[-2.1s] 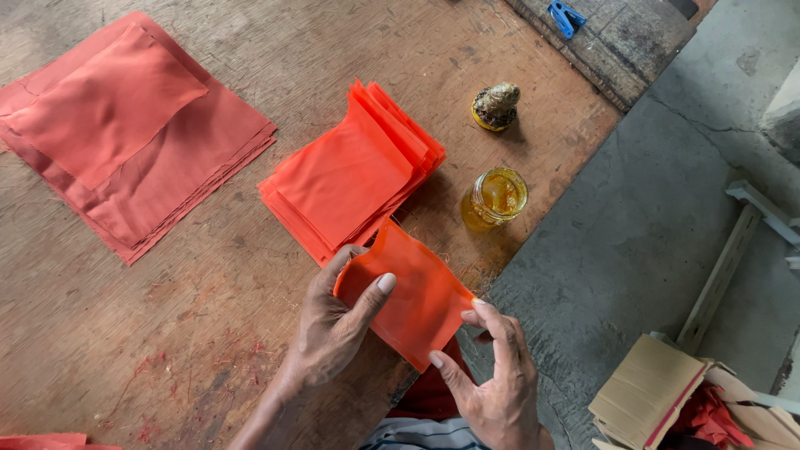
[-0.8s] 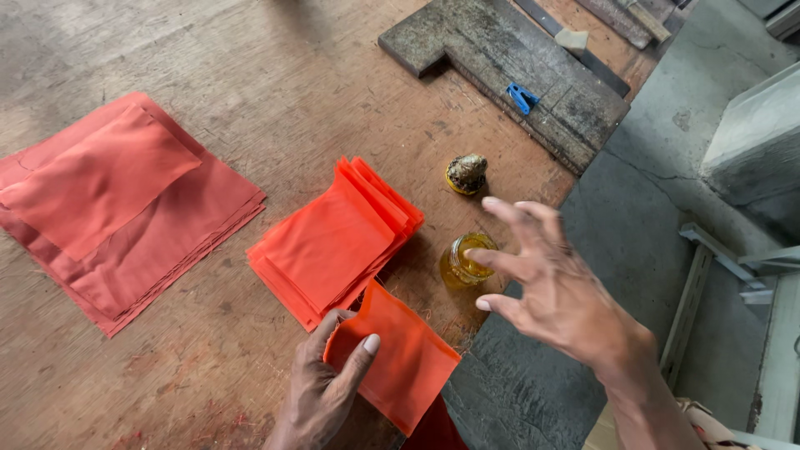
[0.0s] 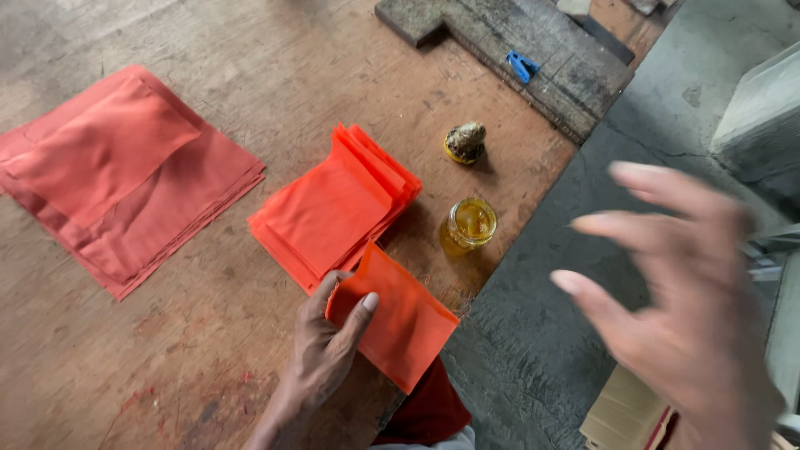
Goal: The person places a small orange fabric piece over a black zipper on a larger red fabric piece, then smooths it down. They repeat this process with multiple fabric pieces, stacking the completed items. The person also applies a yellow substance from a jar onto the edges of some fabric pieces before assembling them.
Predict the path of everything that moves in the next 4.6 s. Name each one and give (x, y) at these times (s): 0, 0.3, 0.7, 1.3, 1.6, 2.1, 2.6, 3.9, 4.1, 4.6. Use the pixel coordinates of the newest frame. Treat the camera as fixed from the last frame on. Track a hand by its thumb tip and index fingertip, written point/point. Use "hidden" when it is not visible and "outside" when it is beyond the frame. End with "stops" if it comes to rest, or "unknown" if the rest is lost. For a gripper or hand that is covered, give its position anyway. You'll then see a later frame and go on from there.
small orange fabric piece: (394, 318) (393, 315) (390, 315) (393, 314) (394, 313) (394, 314) (392, 315) (471, 395) (458, 418) (378, 332)
left hand: (371, 297)/(361, 284) (373, 294)/(363, 279) (371, 295)/(362, 282) (373, 295)/(365, 280) (373, 293)/(368, 279) (373, 295)/(365, 280) (375, 299)/(366, 282) (435, 399)/(437, 367) outside/(441, 420) (143, 444)/(134, 360)
right hand: (561, 286)/(598, 241) (467, 397)/(474, 311) (449, 413)/(452, 325) (440, 437)/(426, 359) (463, 415)/(419, 363) (468, 413)/(411, 374) (487, 386)/(443, 341) (491, 371)/(410, 351) (467, 373)/(392, 333) (429, 325)/(409, 222)

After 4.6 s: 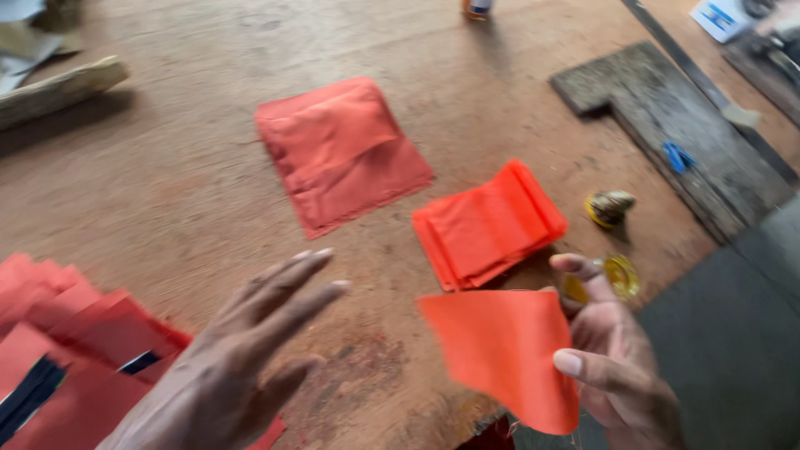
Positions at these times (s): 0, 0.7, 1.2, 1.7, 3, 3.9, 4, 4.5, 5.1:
small orange fabric piece: (506, 350) (367, 316) (345, 292) (423, 251) (593, 233) (579, 290) (575, 289) (585, 290) (548, 321)
red fabric panel with black zipper: (50, 406) outside outside outside (326, 385) (339, 374) (329, 373) (339, 372) (327, 372)
left hand: (315, 362)/(340, 293) (69, 435)/outside (40, 410)/outside outside (366, 319)/(358, 321) (329, 374)/(294, 306) (326, 373)/(286, 305) (331, 377)/(309, 304) (342, 352)/(330, 319)
right hand: (569, 359)/(557, 265) (393, 321)/(367, 227) (375, 288)/(350, 207) (450, 248)/(436, 181) (588, 290)/(603, 208) (580, 311)/(591, 238) (579, 312)/(590, 239) (581, 317)/(591, 244) (580, 329)/(583, 256)

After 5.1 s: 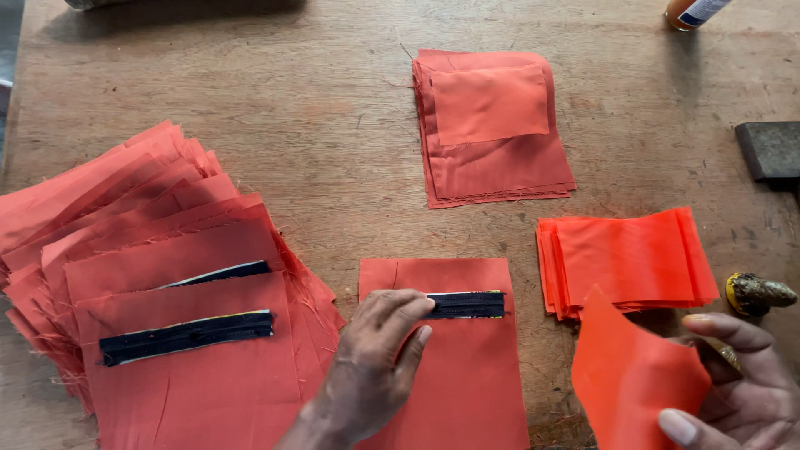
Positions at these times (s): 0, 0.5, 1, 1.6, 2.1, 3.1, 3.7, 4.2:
small orange fabric piece: (635, 381) (623, 374) (627, 377) (620, 371) stops
left hand: (424, 329)/(424, 294) (416, 333)/(418, 284) (419, 332)/(406, 247) (410, 333)/(418, 296) (411, 331)/(412, 268) (420, 275)/(412, 255) (429, 304)/(419, 280) (427, 283)/(423, 269)
right hand: (675, 407)/(708, 334) (667, 399)/(706, 331) (675, 407)/(713, 338) (665, 397)/(703, 327) (661, 406)/(693, 333) stops

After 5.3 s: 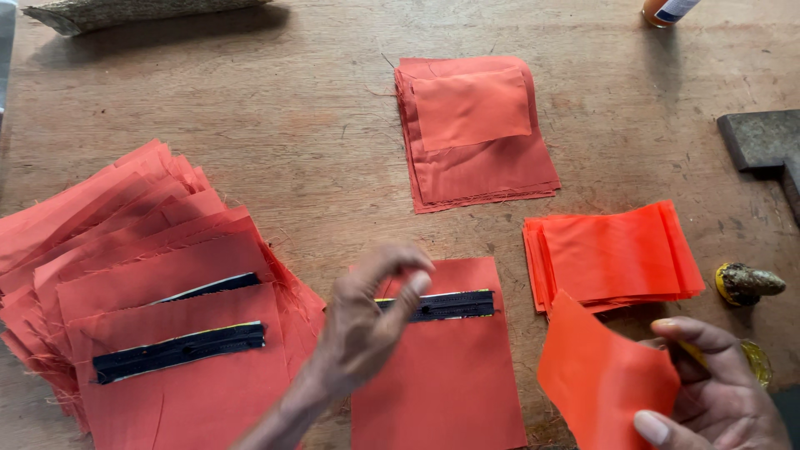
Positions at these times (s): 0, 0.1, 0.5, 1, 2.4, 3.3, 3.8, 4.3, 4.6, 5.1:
small orange fabric piece: (606, 379) (606, 382) (587, 391) (495, 398) (435, 387) (439, 385) (441, 382) (440, 379) (440, 372) (431, 354)
left hand: (428, 291)/(431, 277) (457, 321)/(466, 311) (495, 379)/(498, 330) (428, 412)/(431, 383) (383, 422)/(372, 383) (390, 426)/(374, 379) (383, 416)/(375, 370) (381, 411)/(375, 367) (383, 399)/(371, 356) (377, 364)/(351, 314)
right hand: (645, 412)/(661, 333) (641, 418)/(652, 339) (664, 426)/(683, 341) (557, 389)/(579, 329) (500, 342)/(533, 298) (502, 343)/(534, 297) (498, 334)/(532, 296) (492, 327)/(525, 295) (490, 329)/(530, 292) (483, 319)/(521, 280)

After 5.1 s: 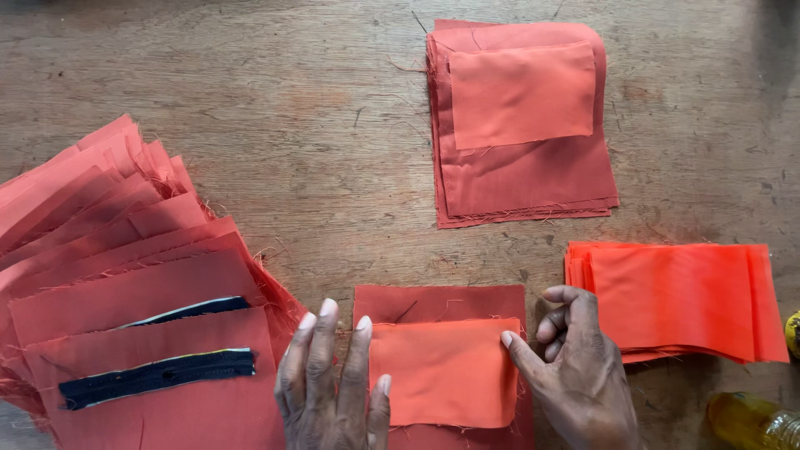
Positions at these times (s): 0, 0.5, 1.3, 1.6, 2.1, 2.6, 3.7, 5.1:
left hand: (382, 376)/(357, 325) (429, 395)/(411, 331) (486, 401)/(488, 330) (499, 412)/(511, 337) (396, 422)/(398, 368) (376, 402)/(377, 367) (419, 412)/(436, 373) (351, 408)/(373, 382)
right hand: (503, 335)/(552, 294) (502, 332)/(549, 291) (540, 321)/(562, 293) (559, 387)/(589, 342) (487, 415)/(532, 386) (497, 410)/(537, 382) (502, 405)/(549, 387) (500, 429)/(519, 404)

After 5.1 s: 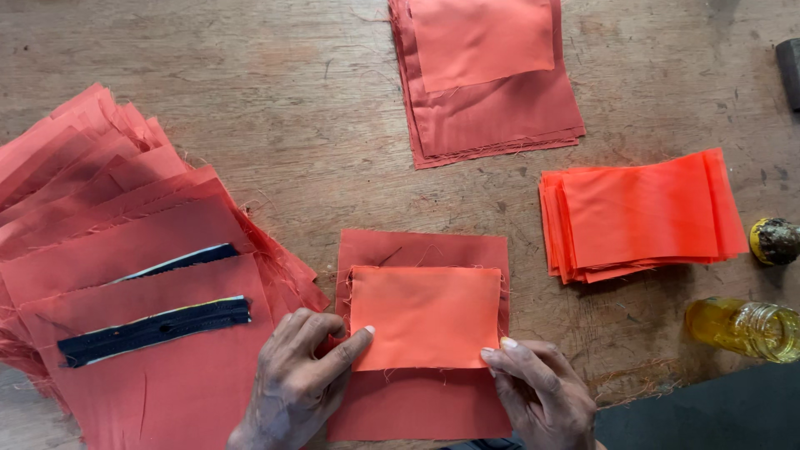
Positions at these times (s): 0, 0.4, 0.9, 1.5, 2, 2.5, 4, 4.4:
left hand: (348, 362)/(367, 332) (348, 362)/(366, 332) (321, 328)/(328, 307) (363, 356)/(336, 303) (358, 359)/(345, 310) (465, 410)/(456, 339) (504, 353)/(485, 272) (459, 357)/(418, 275)
right hand: (495, 369)/(509, 340) (491, 370)/(506, 333) (502, 380)/(508, 335) (496, 389)/(541, 335) (497, 385)/(533, 322) (506, 387)/(545, 326) (527, 299)/(541, 250) (511, 321)/(519, 278)

